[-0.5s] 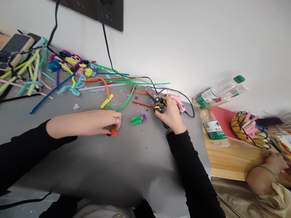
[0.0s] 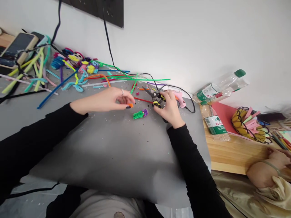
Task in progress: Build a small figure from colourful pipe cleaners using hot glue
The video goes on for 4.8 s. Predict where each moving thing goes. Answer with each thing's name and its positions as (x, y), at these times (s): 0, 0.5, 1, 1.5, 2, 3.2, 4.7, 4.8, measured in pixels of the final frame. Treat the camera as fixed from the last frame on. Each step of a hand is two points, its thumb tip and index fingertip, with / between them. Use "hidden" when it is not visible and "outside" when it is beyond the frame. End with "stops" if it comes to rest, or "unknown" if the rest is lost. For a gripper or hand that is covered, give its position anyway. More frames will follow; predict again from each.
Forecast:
black and yellow wire cutters: (157, 99) (127, 76) (120, 80) stops
small folded orange pipe cleaner piece: (130, 105) (139, 103) (138, 99) (138, 95) (138, 96) (135, 95) (140, 98) (140, 97)
green and purple pipe cleaner figure: (140, 114) (140, 114) (140, 114) (145, 98) (151, 100) (149, 100) (146, 98) (146, 99)
left hand: (130, 107)/(133, 105) (140, 107)/(143, 104) (138, 104)/(142, 103) (142, 99)/(140, 97) (141, 98)/(137, 98) (141, 97)/(138, 97) (141, 96)/(141, 97) (140, 95)/(141, 96)
right hand: (156, 105)/(157, 93) (127, 84)/(120, 70) (141, 87)/(137, 87) (147, 102)/(147, 96) (152, 98)/(152, 94) (148, 98)/(151, 95) (148, 98)/(149, 92) (147, 98)/(148, 92)

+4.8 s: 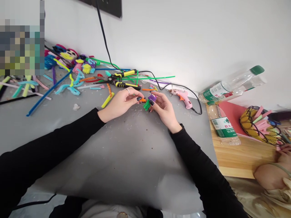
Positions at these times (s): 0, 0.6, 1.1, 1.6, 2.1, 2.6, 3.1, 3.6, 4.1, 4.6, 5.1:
green and purple pipe cleaner figure: (150, 102) (148, 104) (147, 106) (148, 105) (148, 105) (148, 105) (146, 102) (144, 108) (145, 108) stops
pink hot glue gun: (183, 97) (183, 97) (183, 97) (183, 97) (183, 97) (183, 97) (183, 97) (182, 95) (182, 96) (185, 96) (182, 89)
left hand: (143, 98)/(143, 98) (145, 106)/(142, 100) (146, 107)/(141, 102) (147, 106)/(143, 104) (146, 106)/(143, 105) (145, 104)/(140, 102) (145, 106)/(145, 100) (143, 109)/(144, 107) (142, 109)/(145, 107) (144, 108)/(144, 105) (143, 107)/(143, 106)
right hand: (150, 102)/(151, 94) (150, 102)/(149, 96) (148, 103)/(148, 97) (150, 102)/(148, 97) (150, 102)/(148, 97) (151, 102)/(152, 98) (151, 103)/(153, 99) (184, 99)/(188, 98) (183, 102)/(184, 102) (184, 103)/(185, 102) (173, 96)/(179, 95)

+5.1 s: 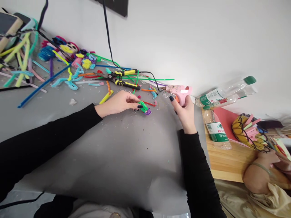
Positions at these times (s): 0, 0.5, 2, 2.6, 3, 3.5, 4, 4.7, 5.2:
green and purple pipe cleaner figure: (145, 108) (142, 108) (142, 108) (142, 108) (142, 108) (142, 108) (142, 108) (144, 91) (150, 97)
pink hot glue gun: (180, 93) (169, 100) (166, 102) (166, 103) (166, 103) (166, 103) (166, 102) (183, 101) (184, 104)
left hand: (142, 107)/(142, 106) (142, 103)/(140, 106) (140, 103)/(140, 105) (141, 103)/(141, 105) (141, 103)/(141, 104) (140, 103)/(141, 105) (141, 103)/(141, 105) (141, 92)/(138, 90) (145, 100)/(143, 99)
right hand: (171, 99)/(177, 98) (167, 107)/(170, 103) (168, 109)/(167, 104) (168, 109)/(167, 104) (169, 109)/(167, 106) (169, 110)/(167, 107) (169, 108)/(169, 105) (181, 105)/(188, 104) (161, 100)/(159, 93)

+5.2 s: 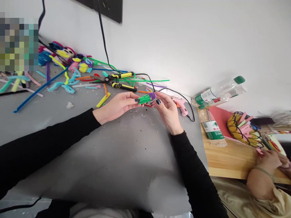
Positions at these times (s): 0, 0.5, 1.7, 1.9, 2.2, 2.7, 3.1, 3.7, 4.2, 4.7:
small folded orange pipe cleaner piece: (133, 104) (133, 104) (138, 100) (140, 101) (142, 103) (142, 104) (143, 106) stops
green and purple pipe cleaner figure: (146, 98) (153, 104) (146, 107) stops
left hand: (141, 102)/(139, 100) (134, 102)/(135, 100) (139, 102)/(135, 99) (138, 102)/(138, 99) (138, 104)/(140, 103) (139, 105)/(142, 106) (140, 106)/(142, 106) (141, 105)/(140, 105) (141, 106)/(139, 107) (140, 103)/(139, 105)
right hand: (157, 101)/(155, 94) (157, 100)/(155, 100) (151, 108)/(150, 103) (151, 107)/(150, 104) (150, 107)/(150, 105) (150, 107)/(150, 106) stops

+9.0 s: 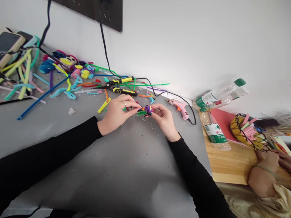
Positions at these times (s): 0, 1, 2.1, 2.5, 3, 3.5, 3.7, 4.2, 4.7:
small folded orange pipe cleaner piece: (143, 110) (142, 111) (142, 111) (138, 114) (141, 116) (141, 118) stops
green and purple pipe cleaner figure: (145, 111) (145, 111) (144, 112) (141, 116) stops
left hand: (140, 107)/(141, 108) (141, 108)/(141, 109) (142, 108)/(140, 108) (126, 86)/(130, 94) (138, 100)/(127, 98) (138, 100)/(128, 101) (138, 99)/(135, 101) (141, 101)/(147, 110) (145, 119)/(154, 113)
right hand: (148, 112)/(150, 109) (148, 112)/(149, 109) (148, 113)/(149, 109) (146, 116)/(146, 111) (148, 119)/(147, 115) (153, 112)/(152, 113) (157, 107)/(154, 108) (152, 110)/(148, 111) (154, 108)/(151, 110)

